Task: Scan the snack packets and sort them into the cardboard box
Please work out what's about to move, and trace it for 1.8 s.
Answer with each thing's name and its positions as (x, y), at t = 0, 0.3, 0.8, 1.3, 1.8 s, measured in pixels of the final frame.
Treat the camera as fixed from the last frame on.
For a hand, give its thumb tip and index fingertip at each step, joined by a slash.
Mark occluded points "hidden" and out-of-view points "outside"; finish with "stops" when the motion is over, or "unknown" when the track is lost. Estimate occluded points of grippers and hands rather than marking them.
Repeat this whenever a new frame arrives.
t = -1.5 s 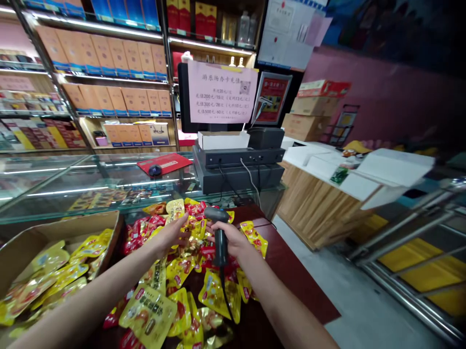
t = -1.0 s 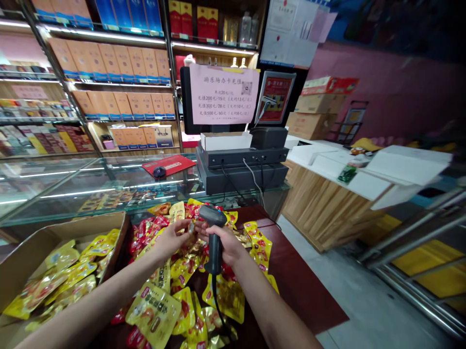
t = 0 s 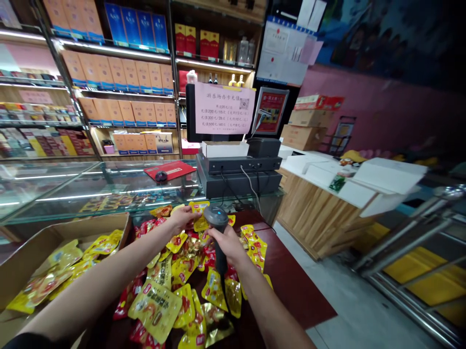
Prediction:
black handheld barcode scanner: (218, 237) (216, 238) (208, 234) (96, 249) (166, 257)
yellow snack packet: (199, 215) (198, 216) (187, 223) (75, 261) hidden
left hand: (205, 214)/(201, 212) (203, 216)/(199, 214) (189, 215)/(189, 218) (41, 222)/(80, 234) (117, 243)/(135, 241)
right hand: (208, 231)/(208, 230) (205, 233)/(207, 234) (197, 228)/(198, 223) (78, 250)/(78, 245) (147, 257)/(150, 246)

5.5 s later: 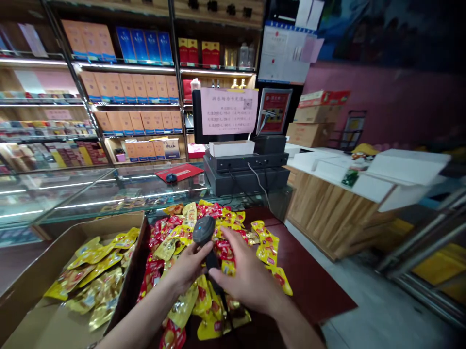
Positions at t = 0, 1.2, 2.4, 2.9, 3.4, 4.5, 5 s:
black handheld barcode scanner: (208, 246) (208, 216) (214, 213) (207, 210) (135, 219) (230, 219) (215, 214)
pale yellow snack packet: (189, 214) (187, 199) (194, 200) (182, 209) hidden (100, 253) (100, 253)
red snack packet: hidden hidden hidden hidden hidden (212, 210) (201, 204)
left hand: (212, 243)/(212, 242) (189, 207)/(192, 206) (193, 206)/(194, 203) (167, 188)/(187, 204) unknown

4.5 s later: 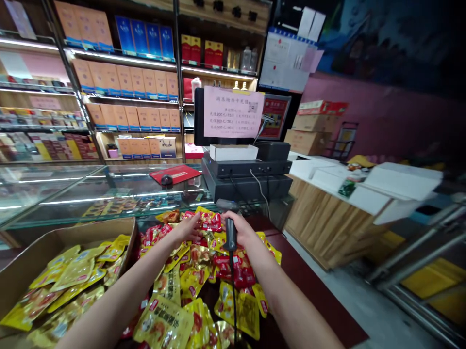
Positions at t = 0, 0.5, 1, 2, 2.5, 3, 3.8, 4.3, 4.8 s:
black handheld barcode scanner: (230, 233) (216, 228) (203, 238) (197, 239) (200, 238) (194, 220) (120, 236) (205, 228) (206, 238)
red snack packet: (210, 221) (199, 214) (184, 200) (186, 199) (187, 199) (179, 208) (98, 249) stops
left hand: (202, 212)/(204, 221) (198, 215)/(196, 216) (185, 203)/(180, 203) (182, 200)/(178, 202) (184, 201)/(179, 203) (158, 189)/(173, 203) (53, 209)/(87, 218) (178, 199)/(190, 213) (186, 218)/(186, 219)
right hand: (224, 216)/(225, 217) (209, 221)/(207, 217) (192, 239)/(193, 232) (185, 241)/(186, 236) (189, 236)/(191, 228) (182, 211)/(184, 209) (98, 226)/(102, 224) (193, 215)/(195, 216) (198, 222)/(200, 224)

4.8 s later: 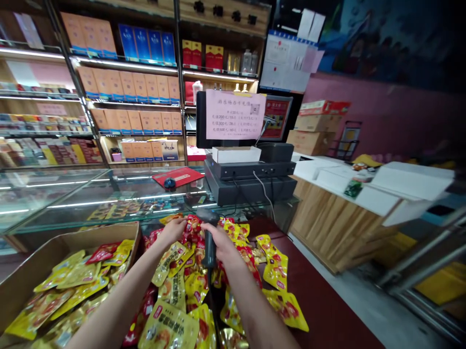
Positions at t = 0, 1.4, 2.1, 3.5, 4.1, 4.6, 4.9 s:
black handheld barcode scanner: (210, 241) (195, 249) (196, 248) (82, 253) (212, 237) (262, 259) (261, 263)
red snack packet: (192, 230) (186, 211) (189, 211) (74, 280) (33, 312) stops
left hand: (190, 221)/(189, 222) (185, 209)/(183, 211) (185, 210)/(184, 211) (23, 226)/(45, 234) (191, 211)/(195, 219) (226, 246)/(226, 240) (237, 261)/(231, 258)
right hand: (202, 225)/(203, 227) (182, 249)/(186, 252) (183, 249)/(187, 252) (44, 250)/(50, 247) (200, 226)/(202, 227) (251, 247)/(249, 244) (250, 251)/(249, 248)

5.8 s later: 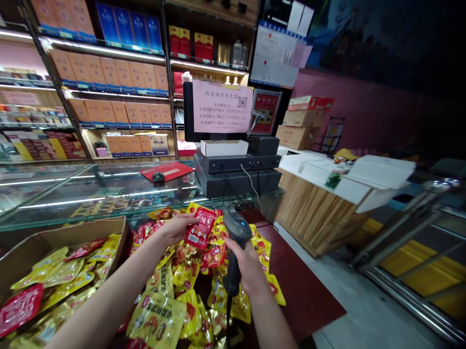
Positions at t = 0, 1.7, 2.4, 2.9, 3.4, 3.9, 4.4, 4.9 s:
black handheld barcode scanner: (236, 247) hidden (130, 260) (128, 260) (231, 276) (229, 314) (214, 254) (203, 230)
red snack packet: (201, 227) (197, 220) (113, 251) (90, 266) (64, 282) stops
red snack packet: hidden (199, 304) (199, 304) (199, 304) (199, 304) (197, 310) (192, 262) (191, 212)
left hand: (203, 221)/(201, 220) (196, 212)/(196, 212) (85, 238)/(102, 240) (83, 236)/(104, 236) (187, 271)/(190, 263) (202, 291)/(199, 298) (196, 249)/(200, 240) (190, 214)/(190, 215)

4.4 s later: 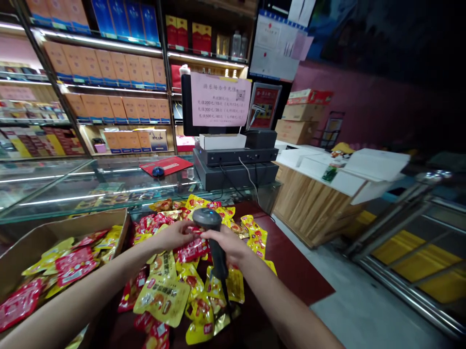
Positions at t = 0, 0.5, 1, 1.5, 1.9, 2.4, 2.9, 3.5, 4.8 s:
black handheld barcode scanner: (213, 239) (203, 219) (198, 239) (195, 242) (201, 226) (115, 232) (130, 234) (240, 231) (231, 237)
red snack packet: (193, 248) (191, 203) (187, 201) (187, 200) (187, 209) (100, 226) (85, 280) stops
yellow snack packet: hidden hidden hidden hidden hidden hidden hidden (209, 225) (200, 214)
left hand: (197, 236)/(200, 228) (190, 205)/(191, 206) (185, 199)/(186, 200) (185, 199)/(184, 200) (185, 203)/(184, 205) (78, 209)/(94, 215) (97, 207)/(111, 212) (205, 217)/(206, 217) (202, 217)/(202, 218)
right hand: (203, 235)/(204, 233) (200, 208)/(201, 208) (184, 235)/(187, 236) (183, 238)/(185, 242) (190, 220)/(191, 215) (94, 227)/(99, 223) (113, 227)/(116, 225) (231, 222)/(232, 222) (220, 232)/(220, 227)

